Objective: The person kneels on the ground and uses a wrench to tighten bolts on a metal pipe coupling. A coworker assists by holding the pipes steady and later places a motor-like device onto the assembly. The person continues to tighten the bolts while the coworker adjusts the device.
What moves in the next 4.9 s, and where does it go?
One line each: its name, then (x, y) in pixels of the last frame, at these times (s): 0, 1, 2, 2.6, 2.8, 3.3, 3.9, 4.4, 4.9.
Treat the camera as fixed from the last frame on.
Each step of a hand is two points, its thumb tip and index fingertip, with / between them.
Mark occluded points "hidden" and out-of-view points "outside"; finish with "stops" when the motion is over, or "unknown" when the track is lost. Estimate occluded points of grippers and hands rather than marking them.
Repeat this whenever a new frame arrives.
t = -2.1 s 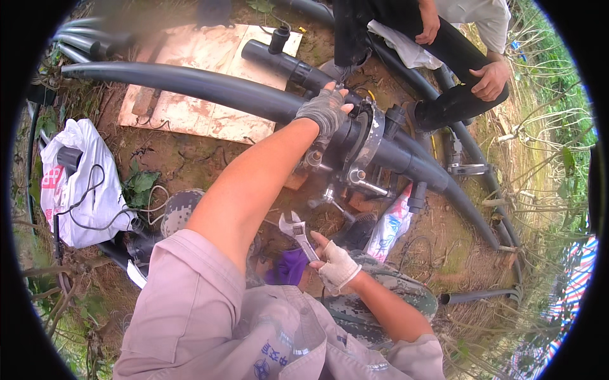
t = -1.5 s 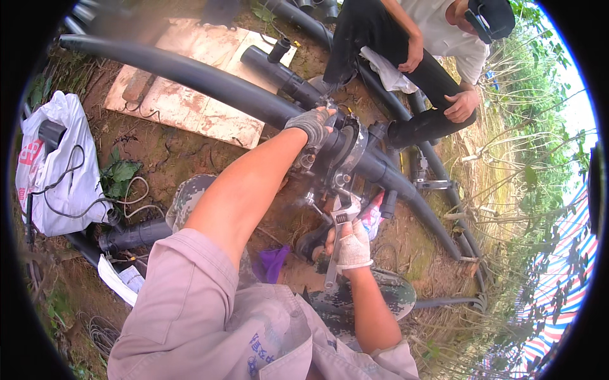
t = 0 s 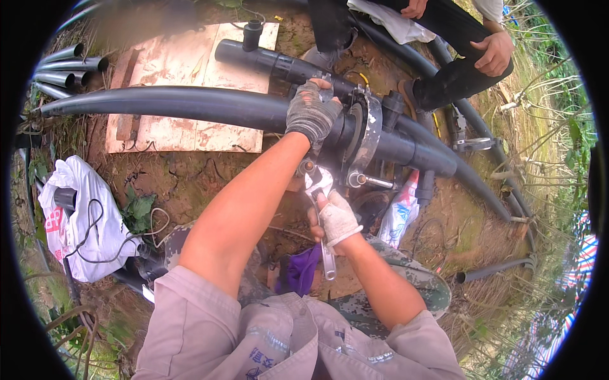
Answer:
silver adjustable wrench: (323, 223) (344, 204) (292, 217) (339, 204) (339, 210) (308, 226) (336, 208) (296, 219) (341, 204)
right hand: (319, 194)/(317, 202) (327, 183)/(329, 192) (295, 197)/(289, 201) (324, 192)/(330, 202) (323, 195)/(323, 204) (307, 208)/(300, 210) (322, 194)/(324, 203) (297, 200)/(288, 205) (329, 195)/(328, 203)

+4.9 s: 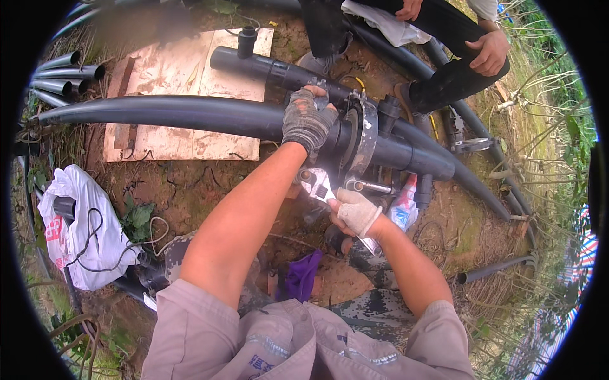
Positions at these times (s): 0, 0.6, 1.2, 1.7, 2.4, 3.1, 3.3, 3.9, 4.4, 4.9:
silver adjustable wrench: (340, 210) (335, 215) (308, 229) (330, 221) (334, 196) (331, 213) (324, 219) (297, 225) (292, 257) (347, 209)
right hand: (328, 200)/(327, 208) (319, 203)/(323, 210) (301, 208)/(296, 214) (320, 209)/(318, 217) (322, 196)/(332, 195) (321, 223)/(324, 218) (313, 226)/(316, 223) (284, 226)/(289, 227) (286, 262)/(292, 261) (344, 211)/(341, 218)

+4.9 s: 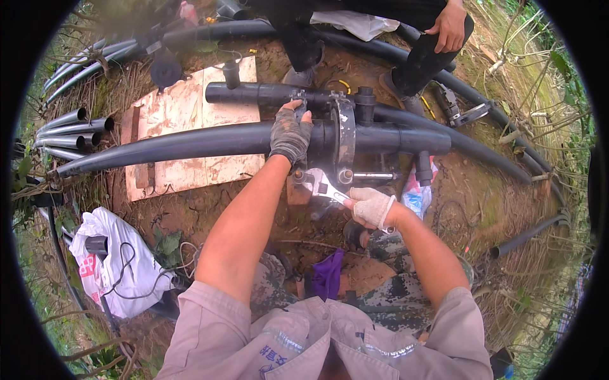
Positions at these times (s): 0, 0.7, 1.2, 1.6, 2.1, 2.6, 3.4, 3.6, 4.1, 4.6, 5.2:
silver adjustable wrench: (346, 200) (340, 211) (306, 228) (302, 231) (314, 231) (317, 225) (300, 228) (292, 225) (365, 225) (377, 205) (373, 210)
right hand: (344, 203)/(343, 210) (334, 211)/(334, 217) (299, 220)/(297, 228) (297, 217)/(291, 226) (307, 198)/(304, 201) (304, 189)/(301, 196) (299, 199)/(296, 206) (294, 200)/(289, 207) (356, 201)/(352, 207) (362, 187)/(363, 196) (356, 190)/(362, 201)

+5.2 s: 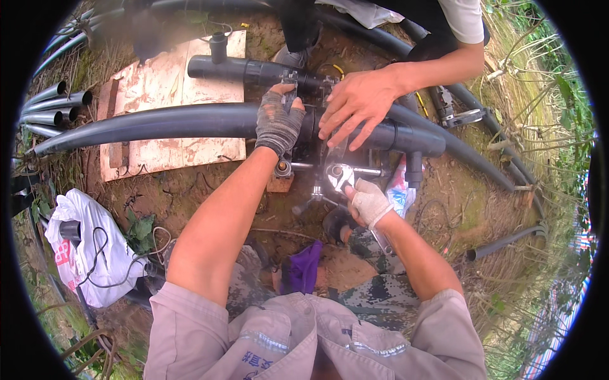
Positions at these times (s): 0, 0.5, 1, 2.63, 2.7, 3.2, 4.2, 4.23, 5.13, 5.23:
silver adjustable wrench: (361, 208) (371, 207) (292, 246) stops
purple cloth: (304, 267) (304, 267) (304, 267) (304, 267) (296, 271) (313, 293) (312, 128) (315, 133) (326, 131) (315, 117)
metal crank handle with black knobs: (317, 196) (317, 196) (315, 194) (340, 197) stops
right hand: (345, 186)/(350, 198) (356, 190)/(358, 200) (344, 203)/(352, 193) (306, 288)/(299, 279) (304, 289)/(299, 280) (331, 271)/(342, 272) (298, 152)/(299, 139) (299, 158)/(300, 146) (299, 148)/(315, 139) (300, 130)/(318, 123)

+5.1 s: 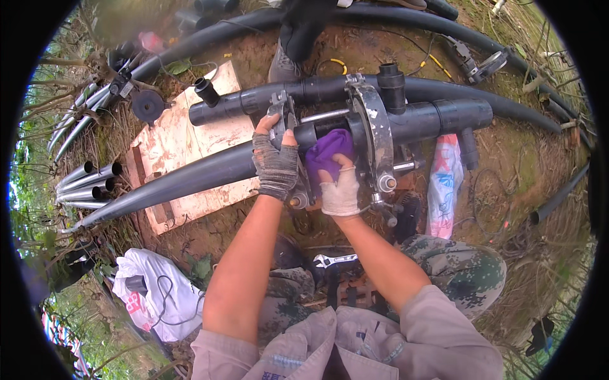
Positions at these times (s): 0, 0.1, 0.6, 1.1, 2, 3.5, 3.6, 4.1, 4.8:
purple cloth: (329, 152) (314, 140) (329, 150) (305, 119) (331, 147) (356, 154) (353, 148) (355, 149) (163, 288)
left hand: (288, 134)/(276, 118) (288, 134)/(276, 119) (290, 135)/(277, 118) (290, 135)/(276, 118) (294, 132)/(281, 116) (343, 138)/(342, 138) (336, 130)/(339, 128) (332, 120)/(336, 123) (143, 301)/(139, 291)
right hand: (318, 168)/(331, 153) (312, 150)/(328, 136) (323, 162)/(327, 147) (301, 130)/(310, 119) (339, 126)/(335, 149) (441, 243)/(443, 185) (439, 242)/(440, 184) (423, 210)/(422, 169) (407, 197)/(406, 166)

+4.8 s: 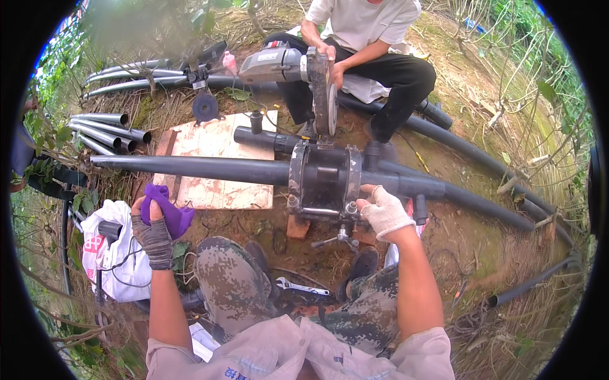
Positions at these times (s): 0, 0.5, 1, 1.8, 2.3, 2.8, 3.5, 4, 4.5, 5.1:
purple cloth: (168, 211) (190, 254) (209, 256) (219, 245) stops
grey electric pipe facing tool: (298, 73) (298, 73) (298, 73) (298, 73) (298, 73) (298, 73) (300, 144) (301, 146) stops
left hand: (153, 203)/(149, 199) (177, 235)/(175, 236) (194, 238)/(190, 238) (328, 285)/(341, 267) (309, 317)/(336, 311) (307, 300)/(318, 290) (285, 108)/(276, 106) (279, 112)/(280, 118) (279, 113)/(276, 120) (276, 113)/(275, 119)
right hand: (360, 205)/(363, 191) (389, 215)/(392, 200) (371, 235)/(375, 221) (320, 248)/(328, 246) (330, 249)/(337, 245) (353, 250)/(358, 247) (346, 248)/(347, 250) (343, 255)/(349, 255) stops

